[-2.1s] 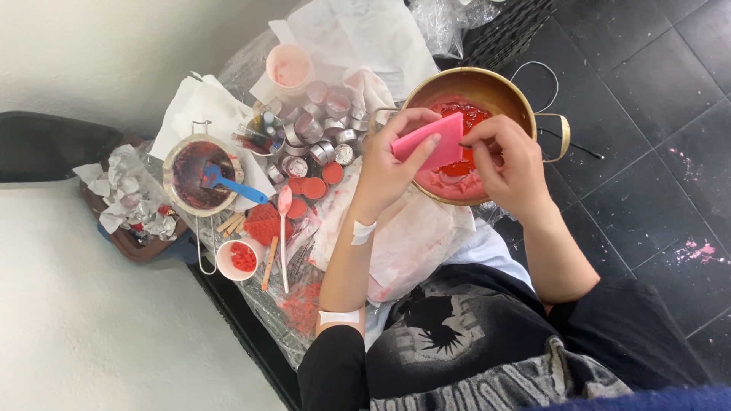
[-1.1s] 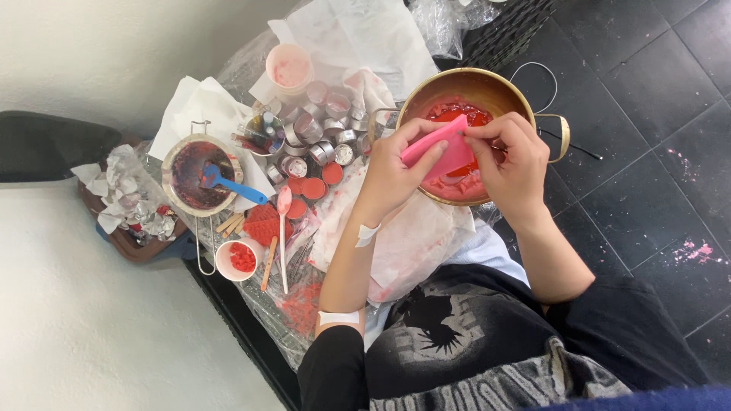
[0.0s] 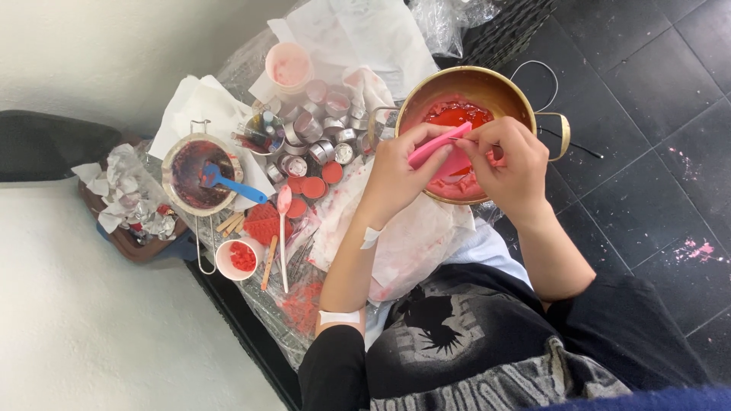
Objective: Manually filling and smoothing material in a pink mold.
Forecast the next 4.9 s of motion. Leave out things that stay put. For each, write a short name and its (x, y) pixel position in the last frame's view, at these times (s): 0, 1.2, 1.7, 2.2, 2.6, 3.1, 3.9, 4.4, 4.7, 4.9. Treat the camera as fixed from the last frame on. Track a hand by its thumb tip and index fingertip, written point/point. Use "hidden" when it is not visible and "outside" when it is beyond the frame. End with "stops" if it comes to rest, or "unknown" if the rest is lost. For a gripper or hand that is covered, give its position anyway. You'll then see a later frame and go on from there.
pink square silicone mold: (443, 151) (440, 149) (441, 143) (439, 143) (439, 149) (435, 133) (438, 142) stops
left hand: (449, 148)/(453, 130) (440, 131)/(451, 116) (427, 122)/(445, 113) (426, 121)/(441, 112) (445, 143)/(446, 121) (414, 119)/(414, 103) (441, 131)/(426, 112) (446, 134)/(441, 114) stops
right hand: (460, 140)/(483, 147) (455, 135)/(463, 121) (475, 124)/(482, 121) (465, 132)/(473, 113) (457, 126)/(466, 117) (473, 128)/(487, 125) (484, 128)/(488, 120) (474, 134)/(493, 122) (471, 134)/(502, 133) (471, 135)/(504, 137)

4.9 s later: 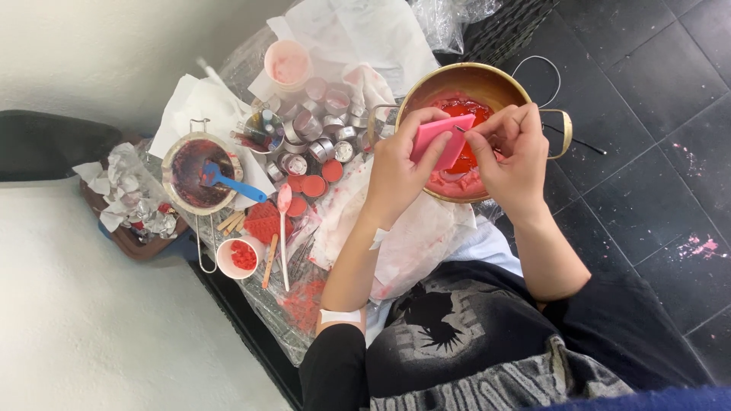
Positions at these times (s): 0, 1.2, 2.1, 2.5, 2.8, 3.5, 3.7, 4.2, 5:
pink square silicone mold: (441, 140) (425, 116) (422, 98) (418, 99) (411, 100) (417, 102) (419, 104) (431, 109) (438, 115)
small thin metal pin: (461, 130) hidden hidden (446, 124) (434, 127) (432, 132) (434, 132) (437, 128) (428, 133)
left hand: (447, 137)/(442, 115) (385, 102)/(400, 79) (412, 123)/(370, 80) (416, 129)/(348, 73) (411, 128)/(337, 78) (417, 131)/(348, 74) (418, 132)/(351, 77) (410, 133)/(377, 75) (411, 124)/(427, 89)
right hand: (470, 132)/(504, 134) (460, 132)/(470, 129) (484, 137)/(484, 130) (456, 131)/(460, 125) (449, 133)/(448, 128) (445, 137)/(444, 130) (448, 135)/(446, 129) (448, 133)/(452, 125) (438, 137)/(439, 131)

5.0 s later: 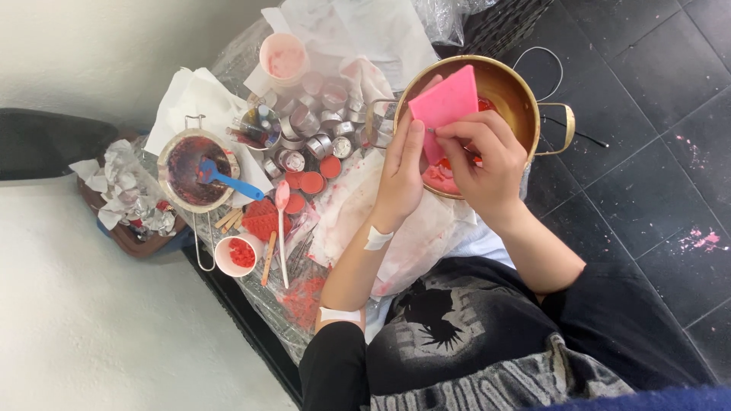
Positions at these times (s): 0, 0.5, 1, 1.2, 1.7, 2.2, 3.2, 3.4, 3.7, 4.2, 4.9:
pink square silicone mold: (444, 111) (448, 114) (447, 121) (447, 126) (446, 125) (441, 123) (448, 132) (447, 132) (439, 128) (434, 124) (429, 122)
small thin metal pin: (433, 130) (441, 127) (455, 120) (472, 106) (462, 109) (463, 110) (460, 111) (451, 120) (435, 140) (425, 143) (434, 139)
left hand: (416, 120)/(433, 84) (417, 118)/(438, 84) (415, 124)/(435, 91) (429, 124)/(445, 100) (435, 128)/(447, 104) (407, 117)/(432, 92) (420, 121)/(446, 101) (419, 122)/(442, 105) (408, 112)/(440, 92) (398, 106)/(434, 84) (393, 105)/(427, 80)
right hand: (444, 135)/(445, 129) (452, 132)/(453, 126) (464, 124)/(466, 120) (478, 112)/(484, 109) (470, 112)/(474, 110) (473, 115)/(476, 110) (469, 113)/(473, 109) (461, 120)/(464, 116) (452, 142)/(447, 136) (441, 148)/(435, 141) (446, 144)/(443, 137)

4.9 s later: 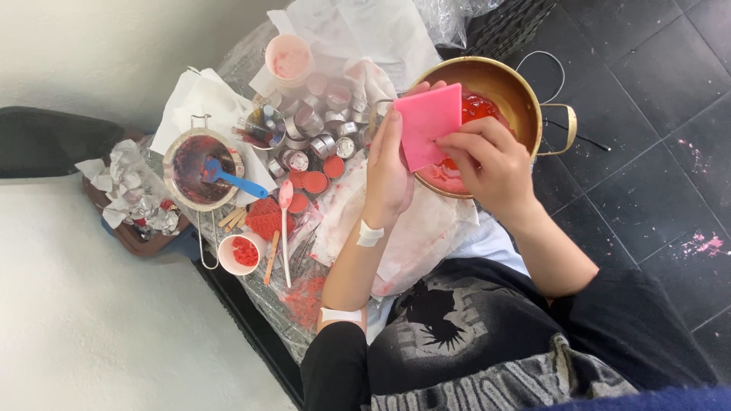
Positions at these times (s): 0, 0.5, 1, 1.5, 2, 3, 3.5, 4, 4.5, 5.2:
pink square silicone mold: (429, 126) (432, 122) (438, 130) (426, 127) (409, 122) (419, 123) (416, 124) (421, 124) stops
small thin metal pin: (434, 142) (429, 141) (439, 142) (450, 144) hidden hidden hidden hidden hidden hidden
left hand: (394, 109)/(427, 84) (400, 111)/(421, 77) (399, 116)/(423, 80) (396, 111)/(407, 76) (373, 106)/(382, 69) (397, 127)/(377, 81) (409, 137)/(371, 78) (416, 141)/(378, 77) (413, 140)/(378, 79) (414, 140)/(388, 79)
right hand: (446, 147)/(443, 140) (437, 149)/(439, 141) (436, 161)/(433, 150) (456, 149)/(457, 138) (489, 141)/(493, 125) (448, 156)/(452, 149) (454, 164)/(462, 154) (449, 156)/(456, 149) (448, 162)/(454, 149) (472, 148)/(474, 139)

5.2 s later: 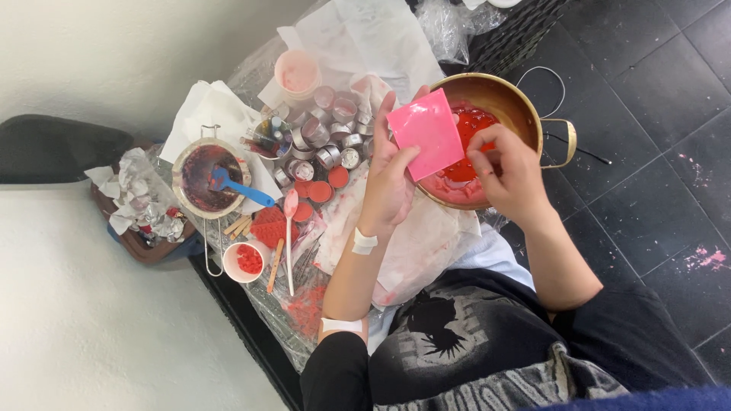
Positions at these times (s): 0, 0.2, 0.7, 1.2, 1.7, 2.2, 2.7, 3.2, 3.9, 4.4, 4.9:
pink square silicone mold: (426, 135) (424, 133) (423, 135) (424, 135) (421, 134) (422, 134) (421, 135) (417, 131) (417, 132) (453, 148) (469, 145)
left hand: (418, 149)/(393, 90) (416, 148)/(392, 90) (416, 147)/(393, 92) (415, 147)/(393, 93) (412, 145)/(391, 93) (413, 147)/(393, 92) (410, 143)/(396, 92) (412, 139)/(390, 87) (410, 136)/(389, 86) (449, 152)/(466, 123) (452, 162)/(459, 125)
right hand: (473, 157)/(475, 149) (480, 151)/(483, 142) (456, 163)/(458, 156) (452, 164)/(455, 155) (449, 164)/(454, 156) (465, 164)/(460, 158) (477, 146)/(482, 139) (468, 156)/(469, 146) (476, 147)/(478, 139) (473, 158)/(480, 147) (497, 148)/(497, 139)

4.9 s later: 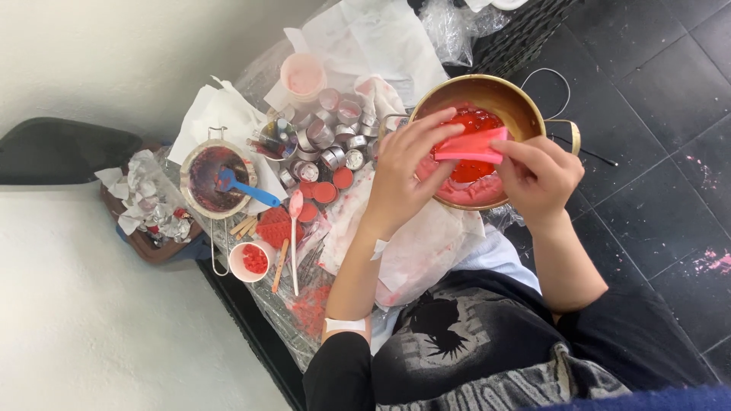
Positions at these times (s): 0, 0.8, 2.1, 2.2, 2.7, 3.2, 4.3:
pink square silicone mold: (469, 146) (458, 138) (489, 137) (495, 145) (485, 150) (352, 242) (286, 306)
left hand: (453, 163)/(460, 126) (436, 153)/(440, 112) (434, 141)/(434, 101) (451, 150)/(452, 108) (465, 159)/(462, 126) (343, 243)/(329, 217) (313, 294)/(305, 289)
right hand: (498, 150)/(498, 140) (481, 164)/(478, 161) (527, 138)/(522, 132) (524, 140)/(522, 136) (516, 141)/(526, 132) (570, 134)/(555, 135) (322, 289)/(319, 282)

